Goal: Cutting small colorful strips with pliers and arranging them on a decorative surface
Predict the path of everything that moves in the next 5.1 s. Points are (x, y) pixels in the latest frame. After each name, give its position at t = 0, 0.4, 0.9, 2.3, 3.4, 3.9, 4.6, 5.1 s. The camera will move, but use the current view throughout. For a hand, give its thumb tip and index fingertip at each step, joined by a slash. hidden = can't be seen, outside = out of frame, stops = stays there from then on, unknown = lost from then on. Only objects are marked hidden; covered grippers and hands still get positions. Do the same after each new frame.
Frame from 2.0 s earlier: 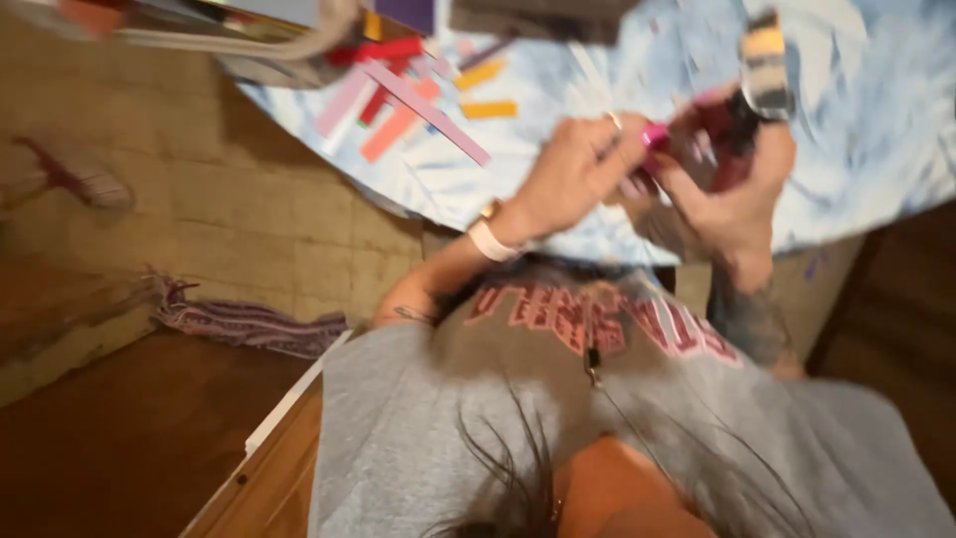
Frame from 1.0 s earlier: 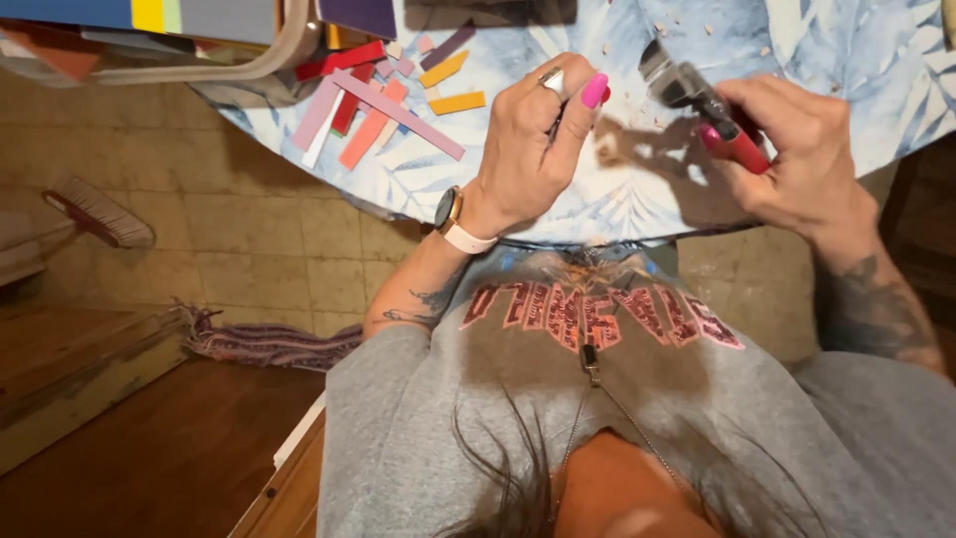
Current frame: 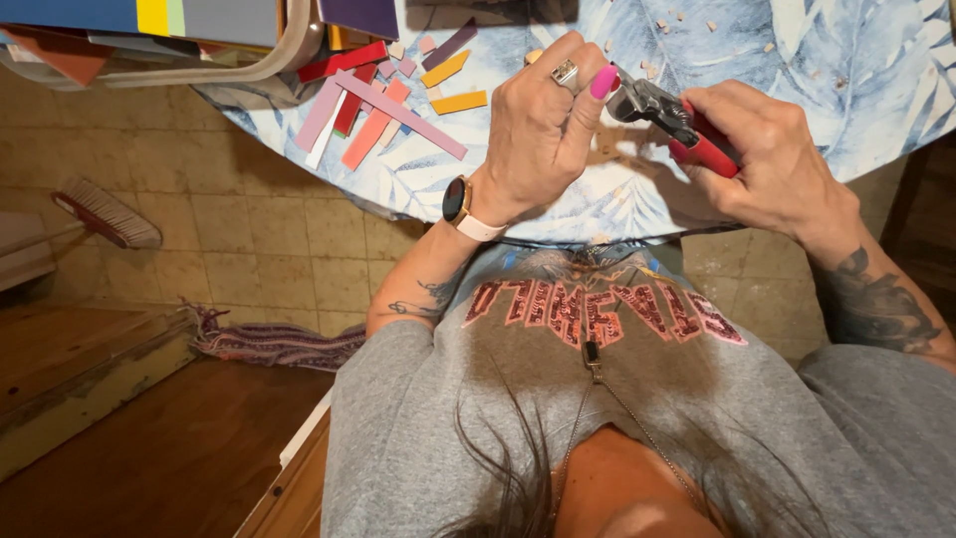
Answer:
red-handled tile nippers: (672, 121) (674, 121) (674, 120) (773, 97) (709, 129) (709, 122) (732, 125) (732, 125)
small red tile piece: (615, 84) (616, 86) (612, 84) hidden (625, 151) (629, 146) (634, 144) (639, 143)
left hand: (602, 74)/(561, 124) (603, 75)/(567, 119) (596, 80)/(566, 133) (582, 90)/(580, 98) (622, 157)/(621, 140) (623, 155)/(638, 132) (625, 147)/(627, 103) (609, 135)/(622, 135)
right hand: (690, 157)/(679, 105) (687, 158)/(679, 108) (706, 163)/(682, 116) (718, 102)/(720, 85) (646, 165)/(646, 141) (625, 156)/(640, 130) (626, 149)/(671, 114) (637, 147)/(673, 112)

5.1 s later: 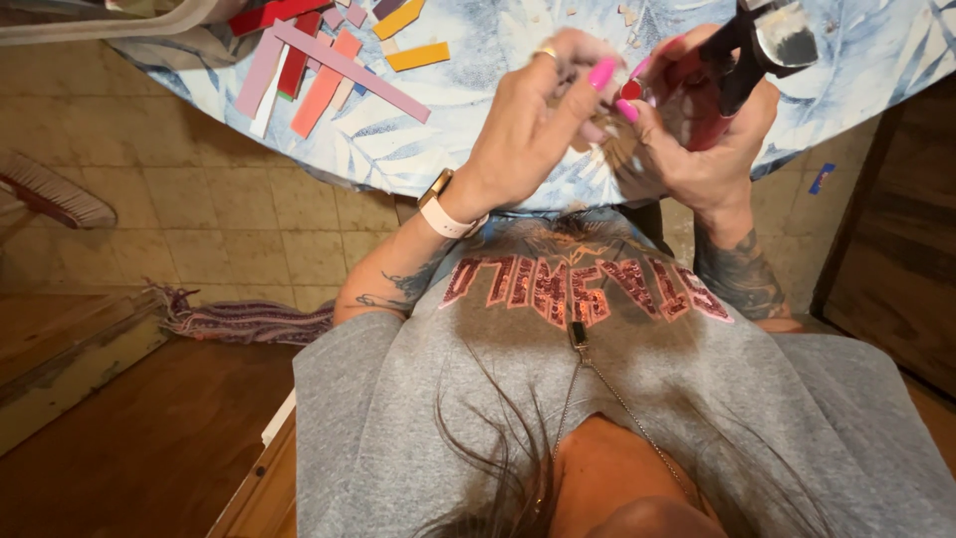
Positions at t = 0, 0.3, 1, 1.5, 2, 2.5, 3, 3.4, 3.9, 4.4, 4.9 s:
red-handled tile nippers: (735, 67) (721, 77) (657, 92) (653, 91) (652, 93) (656, 92) (662, 95) (661, 97) (662, 103) (663, 105) (669, 100)
small red tile piece: (630, 91) (620, 81) (586, 52) (590, 55) (590, 55) (589, 56) (594, 69) hidden hidden hidden hidden
left hand: (599, 81)/(612, 81) (619, 87)/(626, 125) (568, 42)/(530, 101) (574, 49)/(535, 110) (577, 48)/(534, 106) (575, 45)/(554, 78) (585, 50)/(567, 75) (586, 50)/(558, 73) (584, 67)/(558, 83) (588, 71)/(564, 81) (586, 61)/(562, 72)
right hand: (629, 95)/(669, 52) (619, 103)/(658, 62) (666, 137)/(664, 83) (669, 139)/(661, 69) (671, 140)/(659, 78) (673, 132)/(662, 97) (674, 127)/(665, 71) (678, 132)/(664, 76) (680, 133)/(662, 81) (696, 139)/(663, 80) (688, 132)/(670, 82)

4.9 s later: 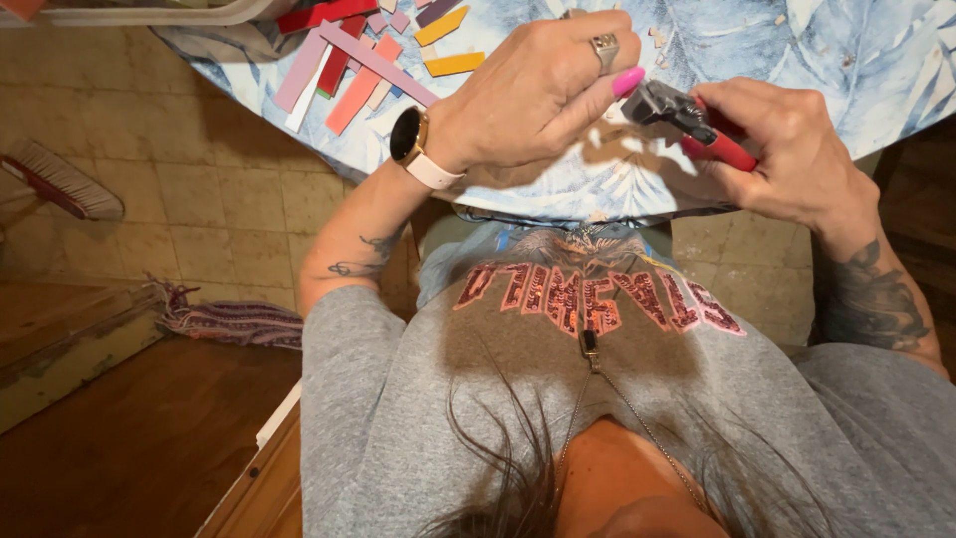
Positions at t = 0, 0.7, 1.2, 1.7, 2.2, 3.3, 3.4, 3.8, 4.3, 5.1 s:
left hand: (627, 76)/(600, 86) (618, 60)/(599, 84) (616, 62)/(598, 86) (626, 76)/(596, 92) (628, 78)/(595, 90) (626, 63)/(599, 85) (627, 68)/(605, 82) (610, 66)/(587, 99) (608, 67)/(580, 106) (620, 73)/(574, 124)
right hand: (707, 153)/(691, 106) (697, 142)/(685, 92) (706, 147)/(691, 102) (717, 153)/(693, 92) (712, 155)/(694, 96) (719, 150)/(694, 91) (711, 143)/(692, 88) (707, 138)/(686, 88) (718, 146)/(690, 83) (720, 140)/(697, 77)

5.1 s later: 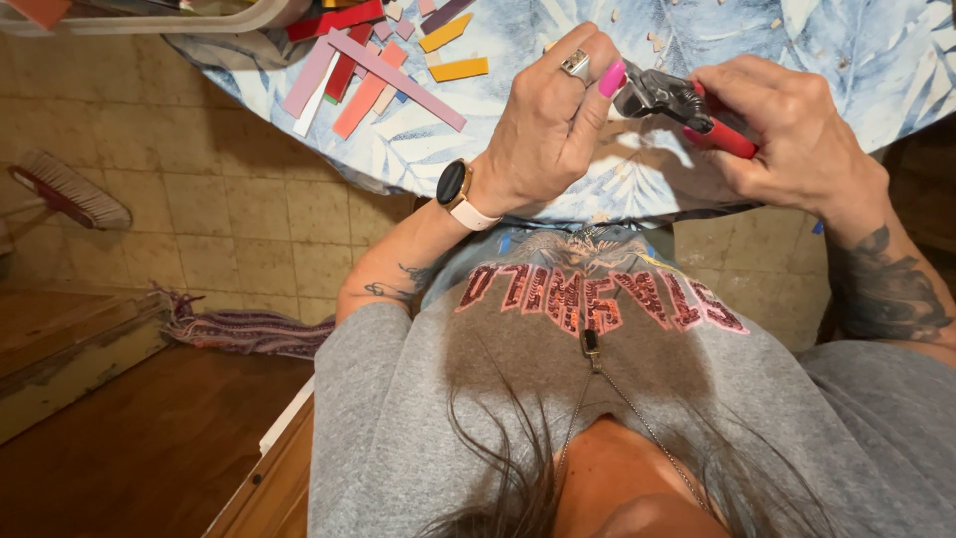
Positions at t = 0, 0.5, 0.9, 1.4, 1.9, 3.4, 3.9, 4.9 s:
red-handled tile nippers: (687, 112) (687, 113) (687, 114) (689, 114) outside outside stops
left hand: (612, 73)/(570, 125) (616, 74)/(577, 125) (614, 77)/(574, 127) (610, 81)/(567, 132) (626, 115)/(621, 123) outside outside outside
right hand: (714, 142)/(690, 81) (714, 145)/(690, 83) (718, 148)/(693, 86) (720, 147)/(701, 111) (770, 43)/outside outside outside outside

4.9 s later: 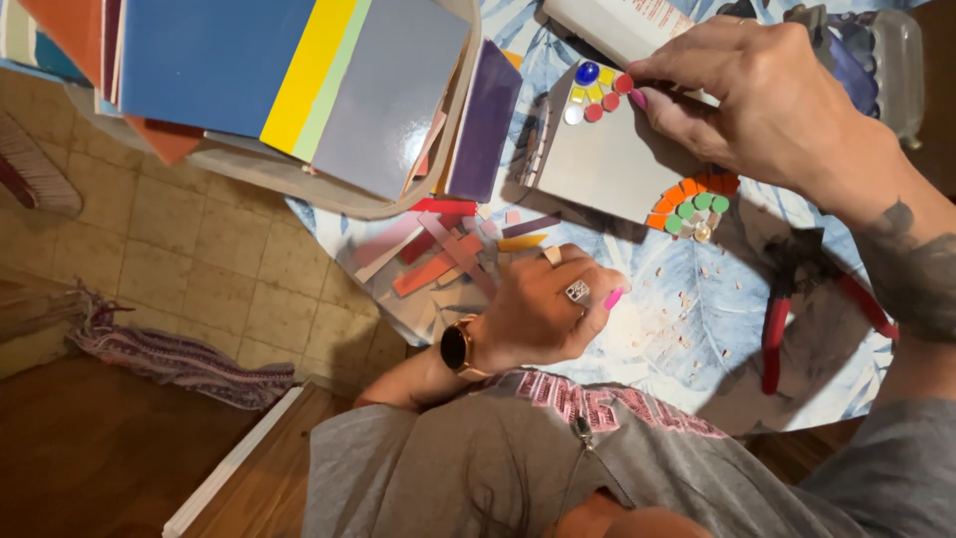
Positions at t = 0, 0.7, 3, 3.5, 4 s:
red-handled tile nippers: (804, 284) (804, 284) (334, 436) (328, 438) (326, 416)
small red tile piece: (623, 84) (630, 174) stops
yellow cloth with red trim: outside outside hidden (650, 438) (779, 446)
left hand: (604, 288)/(608, 289) (590, 330)/(660, 291) outside outside outside/(328, 528)
right hand: (644, 91)/(634, 69) (595, 431)/(572, 392) unknown

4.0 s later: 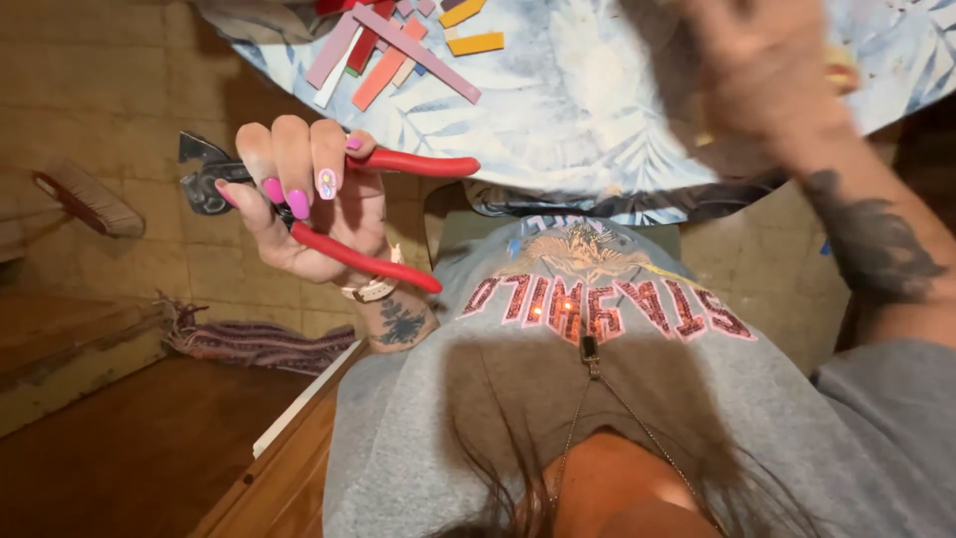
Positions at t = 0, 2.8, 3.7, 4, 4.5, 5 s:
red-handled tile nippers: (306, 202) (387, 125) (375, 131) (394, 141) (378, 130) (265, 235)
yellow cloth with red trim: (792, 82) (620, 99) outside outside (745, 141) (773, 6)
left hand: (237, 187)/(276, 200) (307, 98)/(326, 133) (314, 95)/(340, 126) (338, 98)/(355, 122) (331, 92)/(349, 117) (161, 212)/(198, 217)
right hand: (720, 50)/(707, 12) (563, 124)/(532, 122) outside outside (699, 156)/(682, 129) (775, 23)/outside

